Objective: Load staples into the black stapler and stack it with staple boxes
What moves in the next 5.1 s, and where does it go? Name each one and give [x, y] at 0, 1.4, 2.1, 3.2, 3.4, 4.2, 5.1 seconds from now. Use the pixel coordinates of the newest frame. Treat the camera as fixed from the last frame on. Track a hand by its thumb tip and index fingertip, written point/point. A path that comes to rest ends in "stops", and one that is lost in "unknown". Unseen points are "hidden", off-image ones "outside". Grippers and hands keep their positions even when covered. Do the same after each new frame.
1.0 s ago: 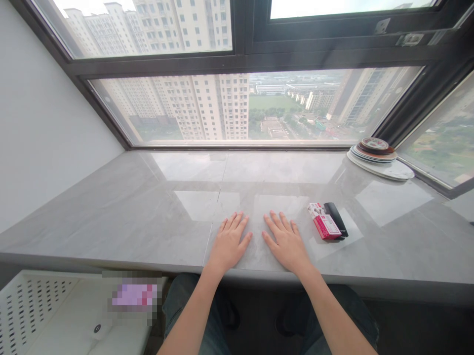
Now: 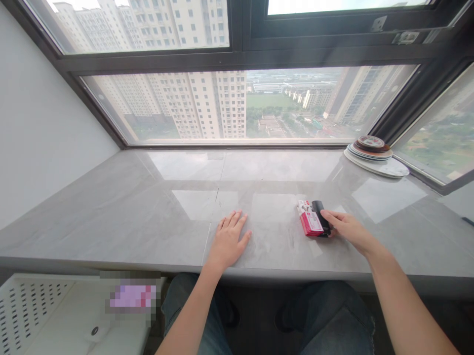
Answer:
black stapler: [321, 218] [257, 219] [256, 224] [255, 225] [260, 229] [274, 229] [257, 221]
pink staple box: [315, 224] hidden hidden hidden hidden [252, 241] [252, 241]
pink staple box: [307, 225] [240, 222] [240, 221] [240, 220] [238, 219] [202, 225] [201, 227]
small white staple box: [304, 207] [240, 206] [239, 201] stops
left hand: [248, 232]/[250, 217] [246, 225]/[242, 214] [246, 224]/[240, 212] [245, 222]/[241, 210] [244, 222]/[241, 211] [206, 228]/[202, 219] [258, 253]/[260, 233]
right hand: [323, 214]/[317, 220] [257, 219]/[261, 215] [253, 223]/[263, 200] [251, 219]/[256, 202] [257, 224]/[259, 208] [272, 223]/[272, 209] [255, 225]/[249, 215]

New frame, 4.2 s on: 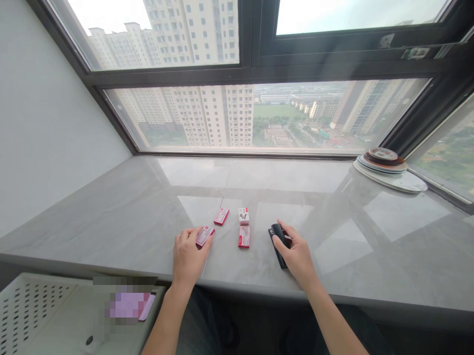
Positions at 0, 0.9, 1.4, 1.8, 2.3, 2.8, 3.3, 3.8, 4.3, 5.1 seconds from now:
black stapler: [279, 245] [261, 235] [274, 234] [282, 237] stops
pink staple box: [244, 237] [244, 237] [244, 237] [255, 255] [265, 255] [262, 256] [259, 256] [256, 255] [257, 256] [265, 257]
left hand: [209, 238]/[205, 228] [262, 268]/[264, 247] [256, 264]/[259, 240] [250, 264]/[255, 250] [255, 265]/[257, 252] [255, 264]/[257, 251] [254, 263]/[257, 249] [254, 263]/[257, 248] [254, 262]/[257, 250] [258, 252]/[256, 252]
right hand: [277, 237]/[277, 222] [259, 238]/[253, 227] [296, 218]/[290, 214] [314, 239]/[307, 242] [276, 252]/[282, 264] [264, 235]/[261, 240] [262, 233]/[261, 238] [254, 233]/[253, 236] [264, 259]/[263, 264] [285, 253]/[294, 265]

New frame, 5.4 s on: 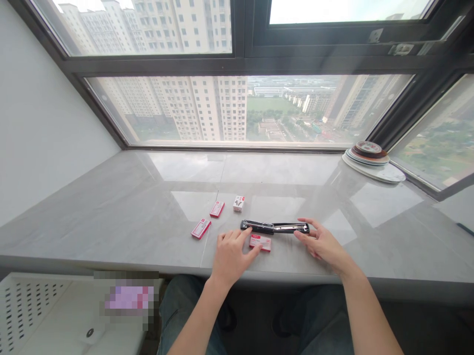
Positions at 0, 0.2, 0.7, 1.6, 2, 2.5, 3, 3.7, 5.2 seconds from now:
black stapler: [275, 228] [273, 225] [252, 222] [272, 221] [272, 222] [272, 222] [269, 224] [201, 210] [201, 211]
pink staple box: [260, 243] [260, 243] [260, 243] [214, 237] [213, 233] [222, 224] hidden hidden [190, 218]
pink staple box: [201, 229] [201, 229] [201, 229] [201, 229] [207, 230] hidden hidden hidden [181, 217]
pink staple box: [217, 209] [217, 209] [217, 209] [217, 209] [217, 209] [218, 208] [226, 206] hidden [185, 203]
small white staple box: [238, 203] [238, 203] [238, 203] [238, 203] [238, 203] [238, 203] [236, 205] [193, 200] [193, 202]
left hand: [260, 244]/[254, 229] [266, 247]/[255, 229] [266, 249]/[253, 233] [219, 239]/[208, 238] [218, 230]/[208, 228] [228, 223]/[219, 201] [239, 216]/[240, 203] [192, 211]/[195, 201] unknown
right hand: [299, 231]/[300, 226] [291, 222]/[290, 219] [247, 224]/[255, 221] [272, 224]/[279, 226] [272, 225]/[278, 227] [273, 224]/[277, 222] [269, 223]/[268, 227] [200, 210]/[201, 212] [266, 216]/[268, 201]

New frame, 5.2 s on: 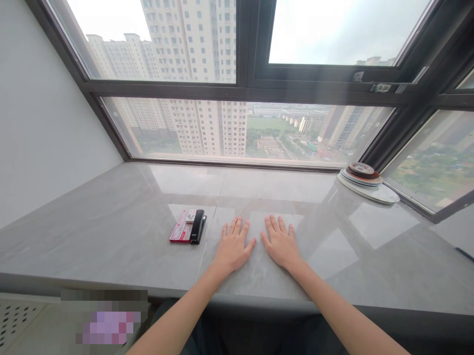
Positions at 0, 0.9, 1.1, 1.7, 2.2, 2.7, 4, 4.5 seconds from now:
black stapler: [198, 227] [198, 227] [198, 227] [198, 227] [198, 227] [198, 227] [239, 230] [243, 227]
right hand: [264, 234]/[267, 218] [264, 237]/[267, 221] [264, 241]/[267, 224] [266, 248]/[268, 231] unknown

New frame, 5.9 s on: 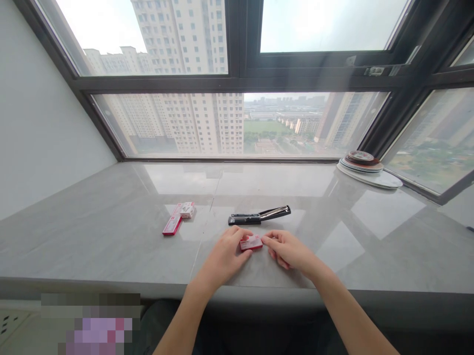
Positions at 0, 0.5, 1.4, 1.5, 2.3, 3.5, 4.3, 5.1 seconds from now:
black stapler: [259, 216] [259, 216] [259, 216] [259, 216] [259, 216] [265, 227] [260, 225] [257, 224]
pink staple box: [251, 243] [257, 242] [253, 243] [254, 244] [257, 247] [262, 253] [262, 253] [253, 247]
left hand: [249, 252]/[252, 238] [247, 249]/[247, 241] [248, 251]/[248, 242] [247, 251]/[247, 241] [239, 230]/[240, 224] [245, 240]/[242, 234] [246, 239]/[243, 233] [255, 260]/[280, 260]
right hand: [262, 237]/[264, 247] [263, 239]/[273, 248] [261, 240]/[260, 241] [265, 238]/[264, 240] [257, 253]/[254, 239] [259, 227]/[261, 233] [268, 222]/[267, 217] [260, 229]/[263, 223]

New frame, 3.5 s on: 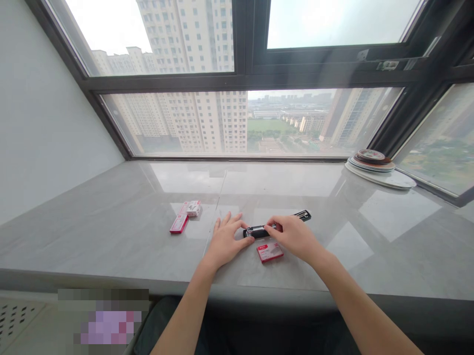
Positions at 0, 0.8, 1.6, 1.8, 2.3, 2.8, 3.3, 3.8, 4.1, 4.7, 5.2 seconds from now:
pink staple box: [270, 252] [270, 252] [261, 247] [258, 245] [262, 243] [263, 250] stops
pink staple box: [179, 224] [179, 224] [179, 224] [179, 224] [179, 224] [179, 224] [205, 237] [256, 240] stops
pink staple box: [184, 209] [184, 209] [184, 209] [184, 209] [184, 209] [184, 209] [184, 209] [184, 209] [184, 209] [181, 213] [203, 236]
left hand: [253, 239]/[249, 233] [253, 238]/[250, 232] [264, 259]/[290, 260] [250, 255]/[272, 242] [262, 256]/[268, 224] [236, 225]/[233, 212] [210, 243]/[203, 226] [262, 255]/[260, 230] [267, 259]/[267, 231] [187, 221]/[189, 203] [207, 244]/[207, 223]
right hand: [267, 226]/[268, 232] [276, 222]/[275, 216] [267, 228]/[270, 222] [274, 224]/[275, 224] [276, 229]/[274, 243] [280, 229]/[274, 225] [278, 232]/[272, 227] [275, 233]/[268, 230] [274, 234]/[268, 235] [274, 233]/[270, 230] [274, 232]/[270, 230]

